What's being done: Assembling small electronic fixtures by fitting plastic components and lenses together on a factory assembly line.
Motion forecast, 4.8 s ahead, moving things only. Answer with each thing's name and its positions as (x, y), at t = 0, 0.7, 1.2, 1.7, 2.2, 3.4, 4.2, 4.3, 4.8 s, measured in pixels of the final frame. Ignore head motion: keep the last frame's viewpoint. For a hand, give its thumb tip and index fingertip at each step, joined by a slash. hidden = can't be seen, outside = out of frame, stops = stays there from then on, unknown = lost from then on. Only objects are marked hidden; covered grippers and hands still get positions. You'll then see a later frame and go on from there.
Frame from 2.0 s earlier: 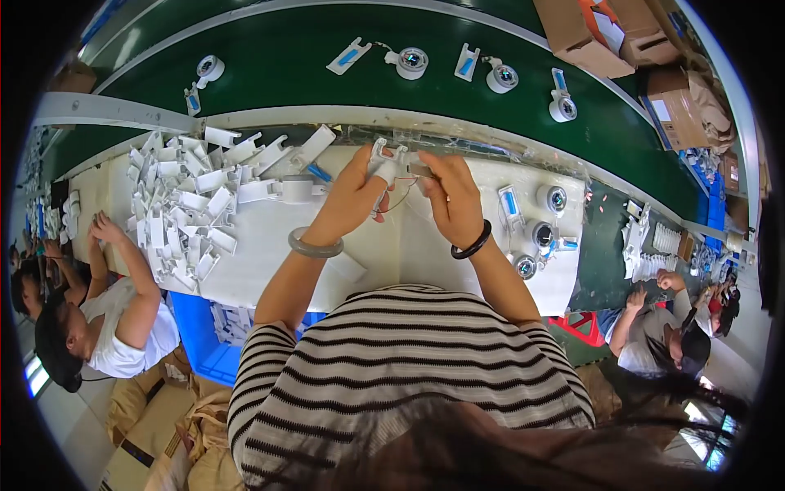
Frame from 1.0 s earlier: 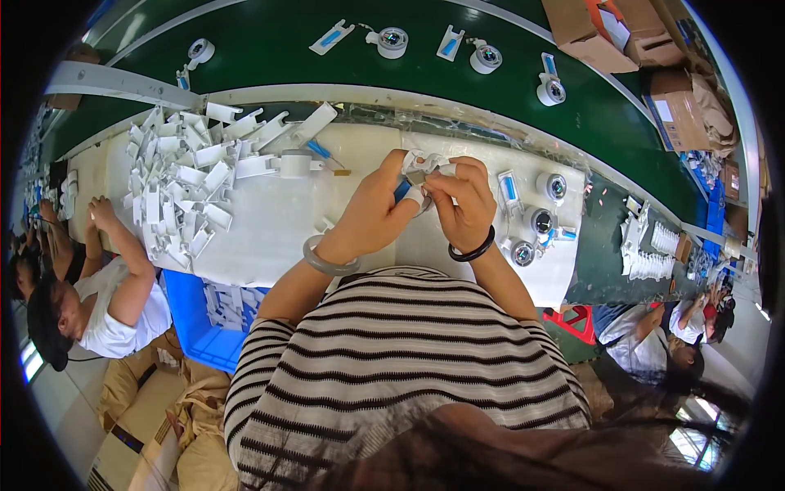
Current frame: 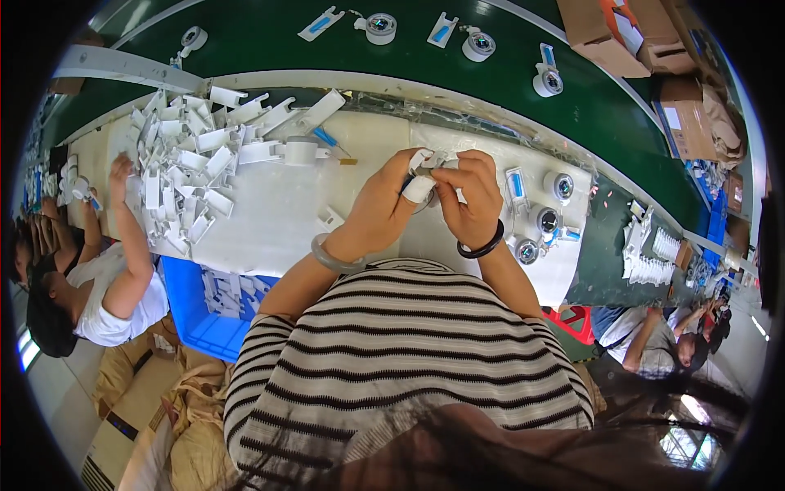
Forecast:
white round fan head with wired battery handle: (432, 169) (448, 162) (476, 131) (473, 131) (473, 128) (528, 58) stops
white round fan head with wired battery handle: (379, 28) (379, 28) (379, 28) (379, 28) (379, 28) (292, 32) (387, 105) (392, 108) (404, 108)
left hand: (425, 184)/(426, 159) (433, 181)/(439, 164) (397, 166)/(397, 154) (397, 162)/(394, 155) (401, 164)/(401, 161) (274, 39)/(262, 31) (381, 136)/(380, 120) (386, 134)/(382, 117) (392, 158)/(400, 128)
right hand: (436, 180)/(437, 174) (453, 163)/(444, 140) (436, 155)/(465, 115) (433, 158)/(459, 118) (437, 157)/(462, 118) (524, 96)/(546, 89) (399, 160)/(395, 152) (407, 163)/(401, 151) (425, 148)/(422, 135)

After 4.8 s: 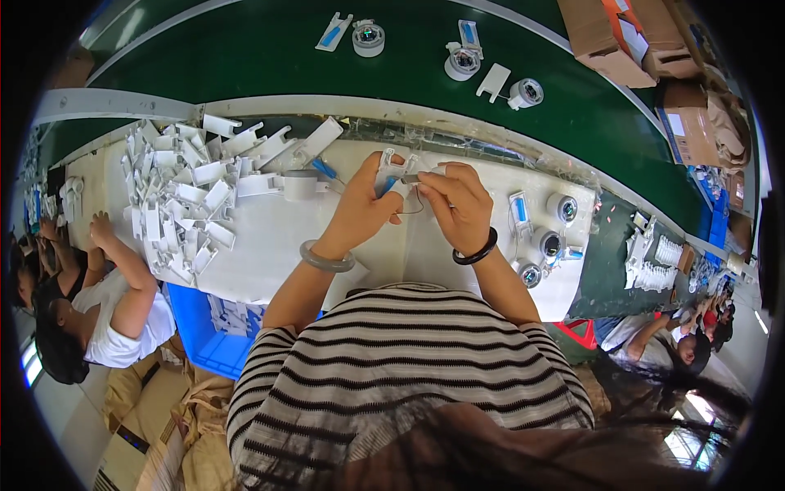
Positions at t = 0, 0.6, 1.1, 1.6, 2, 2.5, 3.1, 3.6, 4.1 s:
white round fan head with wired battery handle: (407, 176) (416, 181) (420, 180) (420, 180) (419, 181) (422, 182) (439, 164) stops
left hand: (394, 196)/(402, 163) (403, 205)/(411, 165) (402, 210)/(410, 169) (412, 210)/(413, 173) (416, 196)/(418, 171) (409, 192)/(416, 179) (392, 191)/(385, 176) stops
right hand: (428, 186)/(425, 175) (432, 189)/(437, 184) (428, 189)/(430, 185) (426, 191)/(428, 185) (430, 193)/(429, 186) (424, 197)/(430, 182) (425, 178)/(447, 139) stops

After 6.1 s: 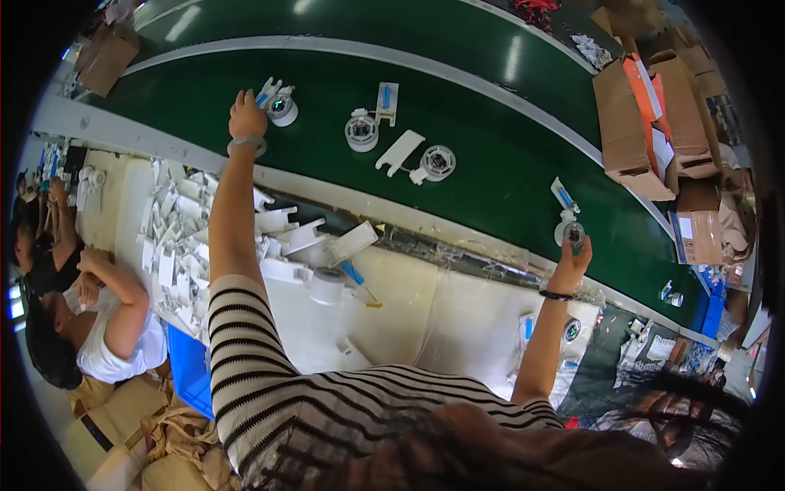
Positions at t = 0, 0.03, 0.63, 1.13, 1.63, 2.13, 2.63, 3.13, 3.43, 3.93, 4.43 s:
white round fan head with wired battery handle: (569, 231) (569, 229) (545, 247) stops
white round fan head with wired battery handle: (281, 109) (281, 109) (296, 103) (408, 296) (421, 354) (439, 396) (474, 438) (502, 437) (514, 434) (509, 436) (514, 420)
left hand: (255, 104)/(251, 91) (259, 102)/(255, 90) (287, 102)/(284, 98) (389, 286)/(406, 272) (411, 342)/(419, 324) (425, 384)/(440, 362) (454, 428)/(473, 408) (478, 430)/(490, 411) (502, 428)/(501, 408) (492, 420)/(490, 405) (479, 420)/(479, 404)
right hand: (566, 238)/(584, 234) (564, 238)/(583, 234) (480, 251)/(488, 233) (404, 294)/(398, 280) (438, 370)/(431, 359) (456, 395)/(460, 394) (473, 422)/(481, 428) (495, 416)/(503, 420) (499, 412)/(508, 414) (490, 415)/(499, 417) (490, 396)/(495, 366)

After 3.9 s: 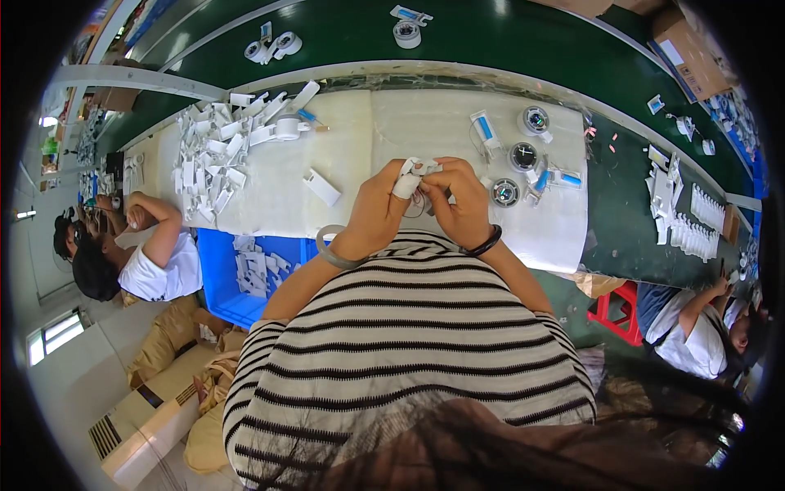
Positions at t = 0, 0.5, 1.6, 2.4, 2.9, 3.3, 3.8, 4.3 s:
white round fan head with wired battery handle: (421, 174) (429, 157) (436, 136) (423, 84) (442, 32) (436, 19) stops
white round fan head with wired battery handle: (504, 191) (504, 191) (504, 191) (504, 191) (504, 191) (504, 191) (499, 181) (494, 172)
left hand: (413, 178)/(419, 173) (395, 177)/(396, 164) (392, 170)/(393, 166) (400, 135)/(404, 140) (392, 103)/(396, 92) (296, 150)/(279, 126) (300, 154)/(285, 126) (383, 150)/(387, 120)
right hand: (424, 188)/(428, 180) (420, 169)/(426, 146) (422, 161)/(438, 128) (428, 127)/(440, 100) (464, 48)/(479, 47) (470, 72)/(480, 57) (422, 154)/(420, 140) (484, 162)/(486, 153)

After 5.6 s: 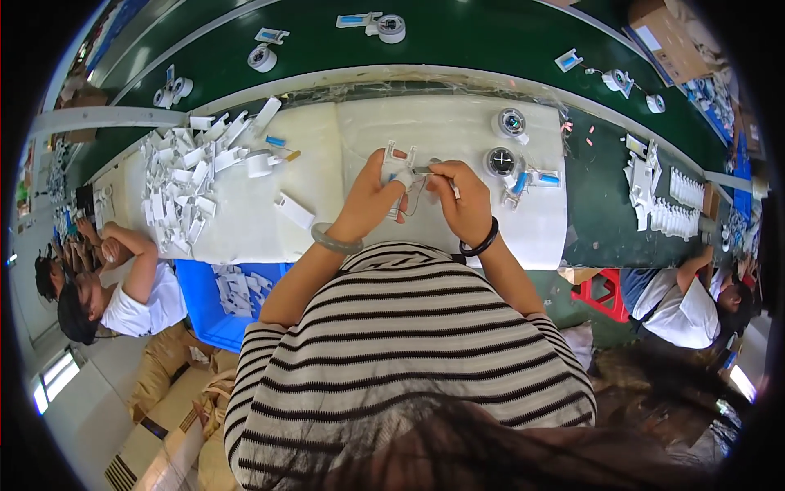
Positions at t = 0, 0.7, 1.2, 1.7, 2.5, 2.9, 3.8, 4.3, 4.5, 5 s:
white round fan head with wired battery handle: (415, 179) (419, 182) (422, 181) (419, 180) (414, 181) (423, 182) (425, 186) (441, 172) (439, 170) (435, 165)
left hand: (399, 183)/(405, 158) (400, 207)/(413, 169) (403, 203)/(418, 171) (408, 201)/(414, 176) (407, 182)/(408, 173) (420, 191)/(414, 176) (408, 184)/(418, 181) (395, 187)/(391, 180) stops
right hand: (433, 179)/(434, 168) (425, 193)/(427, 185) (430, 188)/(431, 181) (423, 189)/(425, 180) (418, 189)/(417, 182) (421, 193)/(425, 184) (425, 193)/(432, 178) (428, 175)/(447, 147) (426, 175)/(444, 146) (419, 170)/(436, 142)

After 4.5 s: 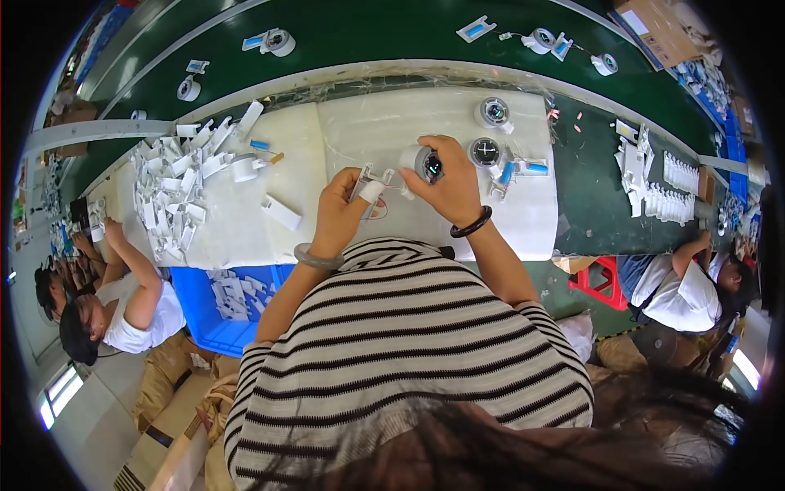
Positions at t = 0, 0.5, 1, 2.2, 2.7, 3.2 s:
white round fan head with wired battery handle: (418, 166) (415, 162) (397, 135) (351, 57) (347, 53) (336, 50)
left hand: (378, 185)/(375, 179) (377, 181)/(375, 175) (363, 155)/(364, 153) (320, 75)/(326, 76) (319, 70)/(324, 73) (304, 69)/(309, 68)
right hand: (406, 172)/(423, 142) (400, 168)/(415, 138) (384, 140)/(395, 113) (341, 61)/(352, 40) (337, 58)/(350, 37) (329, 49)/(340, 26)

